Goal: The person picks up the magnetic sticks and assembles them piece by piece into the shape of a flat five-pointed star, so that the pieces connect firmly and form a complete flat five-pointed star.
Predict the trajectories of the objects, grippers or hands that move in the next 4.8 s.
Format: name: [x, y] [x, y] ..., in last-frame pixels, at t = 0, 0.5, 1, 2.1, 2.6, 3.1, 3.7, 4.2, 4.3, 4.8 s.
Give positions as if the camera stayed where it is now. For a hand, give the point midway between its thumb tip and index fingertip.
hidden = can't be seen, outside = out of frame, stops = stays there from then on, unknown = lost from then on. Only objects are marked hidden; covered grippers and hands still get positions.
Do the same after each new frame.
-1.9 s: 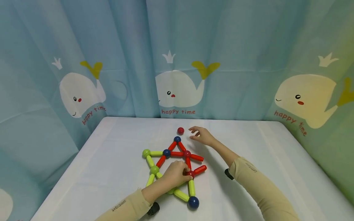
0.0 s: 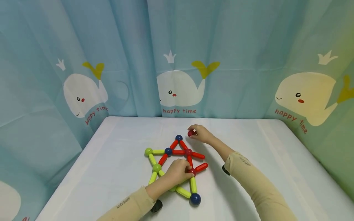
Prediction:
red magnetic stick: [201, 168] [201, 168] [201, 168] [201, 168] [201, 168] [201, 169] [201, 167] [208, 163] stops
red magnetic stick: [199, 155] [199, 155] [199, 155] [199, 155] [199, 155] [200, 157] [200, 157] [205, 152] stops
red magnetic ball: [191, 133] [196, 136] [201, 141] [208, 158] [208, 159] [210, 160] [210, 161] [216, 156] hidden hidden
magnetic stick-and-ball star: [175, 168] [175, 168] [175, 168] [175, 168] [175, 168] [175, 167] [176, 167] [185, 163] stops
left hand: [199, 175] [199, 175] [199, 175] [199, 174] [198, 176] [198, 176] [199, 174] [180, 165] [177, 166] [177, 165]
right hand: [196, 134] [201, 137] [206, 142] [213, 159] [213, 160] [214, 163] [213, 162] [216, 157] [212, 158] [210, 153]

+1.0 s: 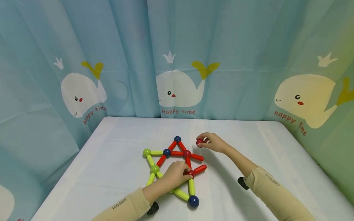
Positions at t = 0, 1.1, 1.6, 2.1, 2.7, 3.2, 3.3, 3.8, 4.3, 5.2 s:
red magnetic stick: [200, 169] [200, 169] [200, 169] [200, 170] [200, 169] [207, 164] [206, 166] [206, 165] [208, 160] [211, 155]
red magnetic stick: [197, 157] [197, 157] [197, 157] [199, 158] [199, 158] [204, 154] [203, 153] [202, 154] [204, 150] [207, 145]
red magnetic ball: [200, 142] [207, 160] [207, 160] [209, 162] [208, 162] [215, 157] hidden hidden hidden hidden
magnetic stick-and-ball star: [173, 169] [173, 169] [173, 169] [173, 169] [174, 168] [183, 164] [184, 164] [183, 164] [186, 160] [190, 154]
left hand: [198, 176] [198, 175] [197, 178] [196, 178] [198, 176] [179, 167] [176, 167] [175, 166] [178, 163] [181, 155]
right hand: [205, 143] [211, 160] [212, 161] [213, 165] [212, 164] [215, 158] [211, 159] [209, 155] [211, 150] [215, 146]

